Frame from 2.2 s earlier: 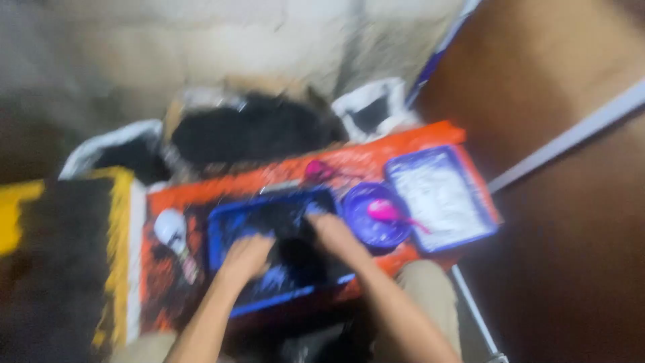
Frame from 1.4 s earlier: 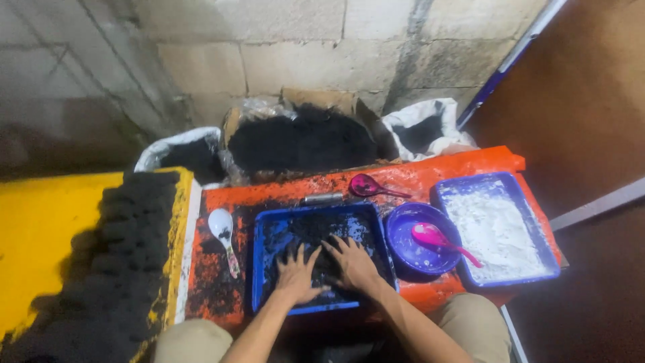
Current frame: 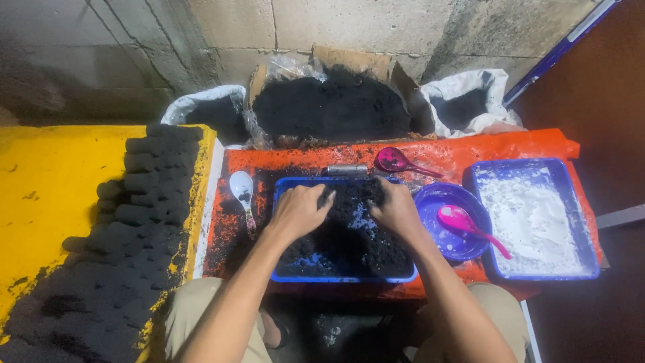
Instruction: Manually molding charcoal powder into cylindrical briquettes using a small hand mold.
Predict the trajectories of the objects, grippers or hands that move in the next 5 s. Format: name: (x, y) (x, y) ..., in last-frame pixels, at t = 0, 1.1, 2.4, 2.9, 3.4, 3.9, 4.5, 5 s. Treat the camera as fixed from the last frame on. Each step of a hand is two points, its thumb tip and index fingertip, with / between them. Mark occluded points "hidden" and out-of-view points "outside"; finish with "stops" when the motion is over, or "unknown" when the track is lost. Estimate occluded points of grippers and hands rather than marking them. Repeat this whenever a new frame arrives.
moist black charcoal mixture: (343, 230) (349, 229) (331, 235) (338, 221) (337, 211) (338, 205) (336, 228) (346, 230)
left hand: (330, 203)/(324, 204) (320, 212)/(325, 191) (334, 255)/(332, 219) (340, 232)/(303, 192) (342, 212)/(330, 188) (334, 197)/(309, 182) (336, 222)/(330, 217) (332, 224)/(321, 205)
right hand: (369, 206)/(371, 191) (376, 202)/(375, 187) (347, 254)/(339, 226) (347, 257)/(359, 196) (336, 244)/(343, 187) (331, 230)/(348, 178) (339, 239)/(336, 216) (366, 230)/(367, 199)

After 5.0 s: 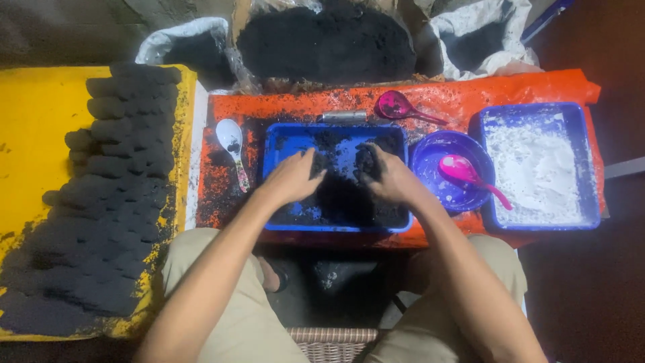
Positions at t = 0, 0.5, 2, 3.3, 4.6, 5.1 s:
left hand: (326, 176)/(315, 156) (325, 168)/(329, 144) (326, 156)/(326, 150) (318, 158)/(319, 155) (317, 163)/(321, 154) (329, 220)/(317, 160)
right hand: (362, 182)/(365, 148) (365, 150)/(365, 141) (373, 144)/(375, 134) (371, 151)/(370, 138) (343, 181)/(343, 167) (356, 220)/(356, 157)

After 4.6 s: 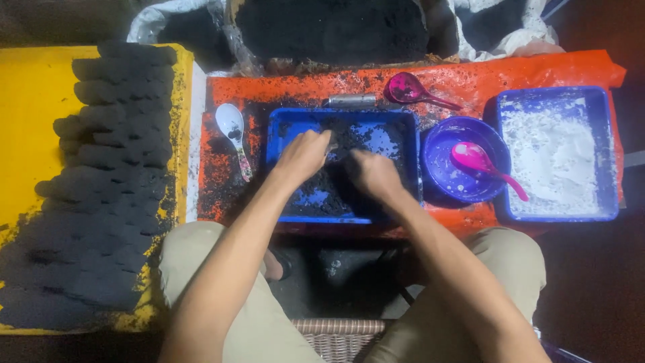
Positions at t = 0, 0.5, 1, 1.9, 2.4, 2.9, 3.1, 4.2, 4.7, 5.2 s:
moist black charcoal mixture: (341, 169) (345, 172) (349, 171) (355, 167) (354, 173) (357, 170) (357, 171) (357, 166) (358, 168) (353, 167)
left hand: (324, 153)/(328, 143) (337, 214)/(324, 150) (356, 186)/(348, 151) (324, 166)/(333, 151) (333, 151)/(331, 139) (338, 139)/(328, 144) (338, 141)/(334, 130) (324, 144)/(334, 122) (338, 144)/(330, 126) (331, 143)/(328, 146)
right hand: (351, 172)/(351, 156) (365, 214)/(366, 147) (352, 194)/(351, 152) (375, 167)/(368, 135) (383, 142)/(387, 122) (393, 134)/(394, 119) (389, 129)/(390, 118) (393, 145)/(386, 124) (388, 133)/(385, 126) (384, 155)/(381, 144)

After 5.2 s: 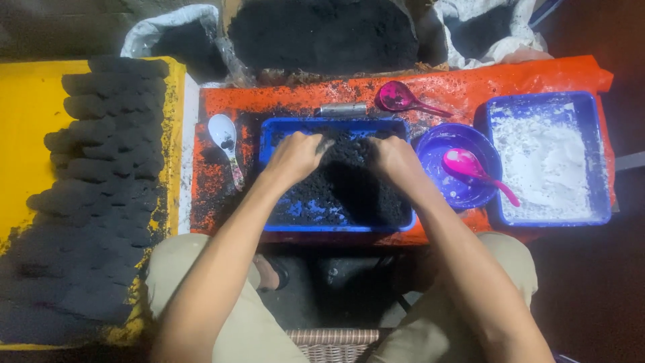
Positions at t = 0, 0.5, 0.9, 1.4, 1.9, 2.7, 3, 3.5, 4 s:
left hand: (322, 153)/(319, 156) (341, 196)/(310, 162) (335, 175)/(307, 135) (344, 173)/(335, 153) (338, 175)/(328, 169) (309, 165)/(315, 144) (315, 153)/(309, 138) (319, 153)/(319, 143) (311, 158)/(319, 135)
right hand: (375, 164)/(373, 153) (365, 232)/(387, 170) (348, 198)/(365, 131) (342, 195)/(337, 150) (357, 180)/(358, 162) (370, 152)/(374, 146) (377, 135)/(376, 133) (383, 141)/(384, 132) (374, 140)/(372, 129)

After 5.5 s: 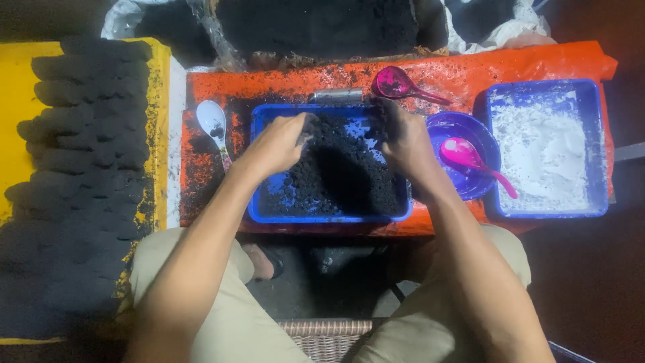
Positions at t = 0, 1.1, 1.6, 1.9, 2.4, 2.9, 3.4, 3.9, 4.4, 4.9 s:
moist black charcoal mixture: (337, 166) (334, 169) (331, 166) (321, 165) (321, 178) (331, 176) (338, 168) (340, 164) (334, 167) (332, 166)
left hand: (301, 145)/(311, 131) (308, 134)/(303, 138) (300, 143)/(308, 135) (312, 139)/(306, 139) (304, 219)/(303, 155) (323, 189)/(329, 159) (325, 169)/(317, 169) (317, 170)/(320, 159) (301, 174)/(308, 126) (306, 153)/(309, 139)
right hand: (375, 137)/(371, 114) (372, 129)/(371, 126) (369, 142)/(364, 132) (318, 176)/(332, 142) (357, 219)/(337, 165) (343, 203)/(336, 162) (356, 181)/(356, 153) (351, 161)/(351, 135) (358, 151)/(360, 114) (357, 141)/(361, 127)

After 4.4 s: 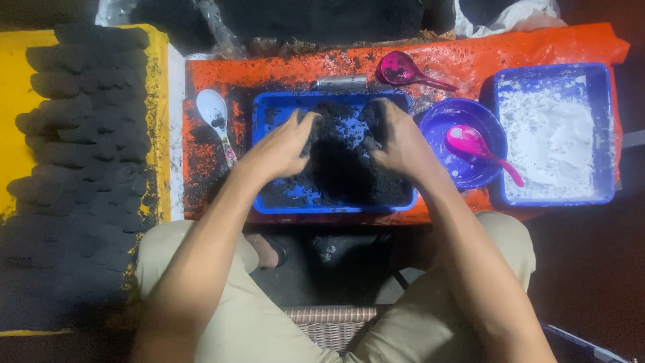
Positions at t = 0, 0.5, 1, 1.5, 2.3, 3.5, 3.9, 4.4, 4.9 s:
moist black charcoal mixture: (341, 159) (338, 158) (339, 157) (339, 160) (325, 151) (335, 165) (331, 168) (336, 169) (344, 168)
left hand: (307, 166)/(313, 117) (311, 144)/(314, 130) (296, 148)/(307, 112) (320, 127)/(306, 139) (315, 137)/(313, 130) (341, 180)/(337, 139) (326, 176)/(327, 152) (334, 187)/(335, 144) (345, 191)/(336, 137)
right hand: (365, 142)/(367, 104) (364, 132)/(368, 117) (379, 123)/(378, 95) (369, 116)/(374, 122) (316, 165)/(325, 113) (339, 190)/(336, 144) (348, 181)/(339, 154) (354, 193)/(346, 152) (361, 200)/(356, 154)

